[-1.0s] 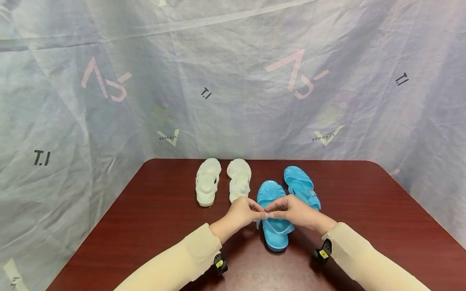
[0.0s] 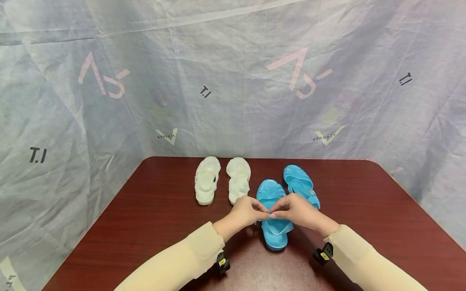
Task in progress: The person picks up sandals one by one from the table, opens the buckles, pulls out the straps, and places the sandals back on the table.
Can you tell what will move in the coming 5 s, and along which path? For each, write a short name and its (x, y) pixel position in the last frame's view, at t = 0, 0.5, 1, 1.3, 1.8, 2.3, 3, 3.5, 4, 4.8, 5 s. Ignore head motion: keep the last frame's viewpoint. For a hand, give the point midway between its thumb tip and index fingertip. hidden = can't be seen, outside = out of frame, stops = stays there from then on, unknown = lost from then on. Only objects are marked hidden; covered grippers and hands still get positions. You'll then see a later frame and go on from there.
right hand: (271, 216) (272, 214) (272, 215) (271, 218) (271, 215) (271, 217) (273, 216) (275, 216) (279, 215) (291, 203) (295, 196)

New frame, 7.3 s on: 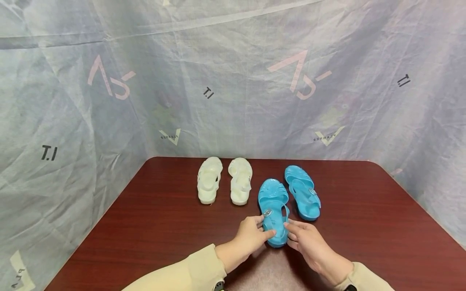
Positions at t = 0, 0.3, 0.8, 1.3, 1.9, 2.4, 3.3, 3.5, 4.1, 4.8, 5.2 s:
blue sandal: (275, 212) (274, 211) (273, 210) (274, 208) (273, 206) (273, 204) (273, 203) (273, 203) (272, 199) (271, 196) (270, 193)
left hand: (271, 224) (271, 224) (271, 222) (271, 220) (270, 217) (269, 216) (269, 215) (269, 214) (269, 211) (268, 208) (270, 207)
right hand: (287, 223) (286, 222) (285, 221) (285, 219) (285, 217) (284, 216) (282, 215) (282, 214) (282, 211) (280, 206) (279, 203)

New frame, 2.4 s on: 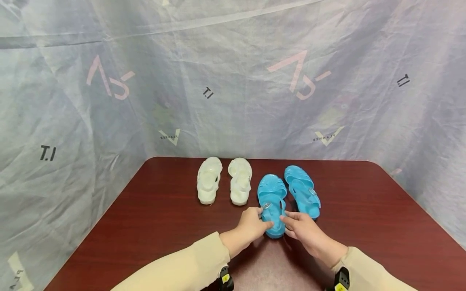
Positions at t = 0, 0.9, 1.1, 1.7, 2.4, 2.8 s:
blue sandal: (272, 205) (273, 203) (272, 203) (272, 199) (271, 196) (270, 193)
left hand: (269, 216) (269, 215) (268, 214) (268, 211) (268, 208) (269, 207)
right hand: (284, 216) (282, 215) (282, 214) (282, 211) (280, 206) (279, 203)

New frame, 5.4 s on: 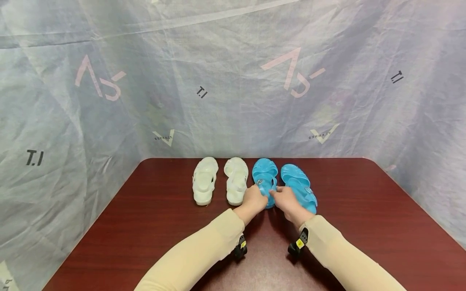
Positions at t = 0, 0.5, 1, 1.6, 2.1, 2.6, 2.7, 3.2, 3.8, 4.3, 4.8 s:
left hand: (263, 193) (263, 193) (263, 190) (262, 191) (261, 190) (259, 186) (259, 183) (269, 172) (287, 175) (293, 185) (294, 190)
right hand: (274, 189) (275, 188) (275, 188) (275, 187) (273, 187) (276, 186) (276, 184) (282, 172) (297, 167) (305, 172) (310, 187)

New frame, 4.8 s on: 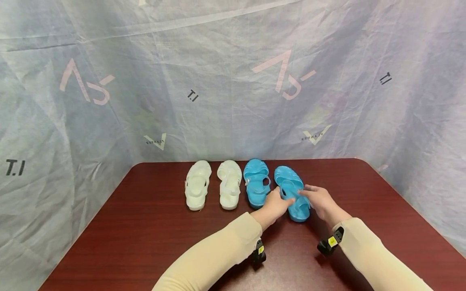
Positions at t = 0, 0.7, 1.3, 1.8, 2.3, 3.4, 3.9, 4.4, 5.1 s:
blue sandal: (293, 193) (293, 193) (293, 196) (292, 199) (293, 201) (295, 210) (295, 213) (297, 217) (297, 219)
left hand: (287, 192) (289, 194) (289, 197) (289, 201) (289, 203) (293, 213) (294, 217) stops
right hand: (304, 189) (303, 194) (302, 197) (302, 200) (303, 203) (305, 211) (306, 214) (306, 218) (307, 220)

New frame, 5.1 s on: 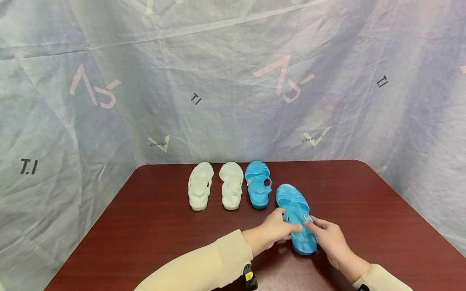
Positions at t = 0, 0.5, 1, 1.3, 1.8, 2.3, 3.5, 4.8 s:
left hand: (295, 217) (305, 207) (309, 217) (310, 218) (313, 218) stops
right hand: (307, 218) (312, 222) (313, 228) (314, 229) (316, 225) (316, 230) (316, 228) (318, 224)

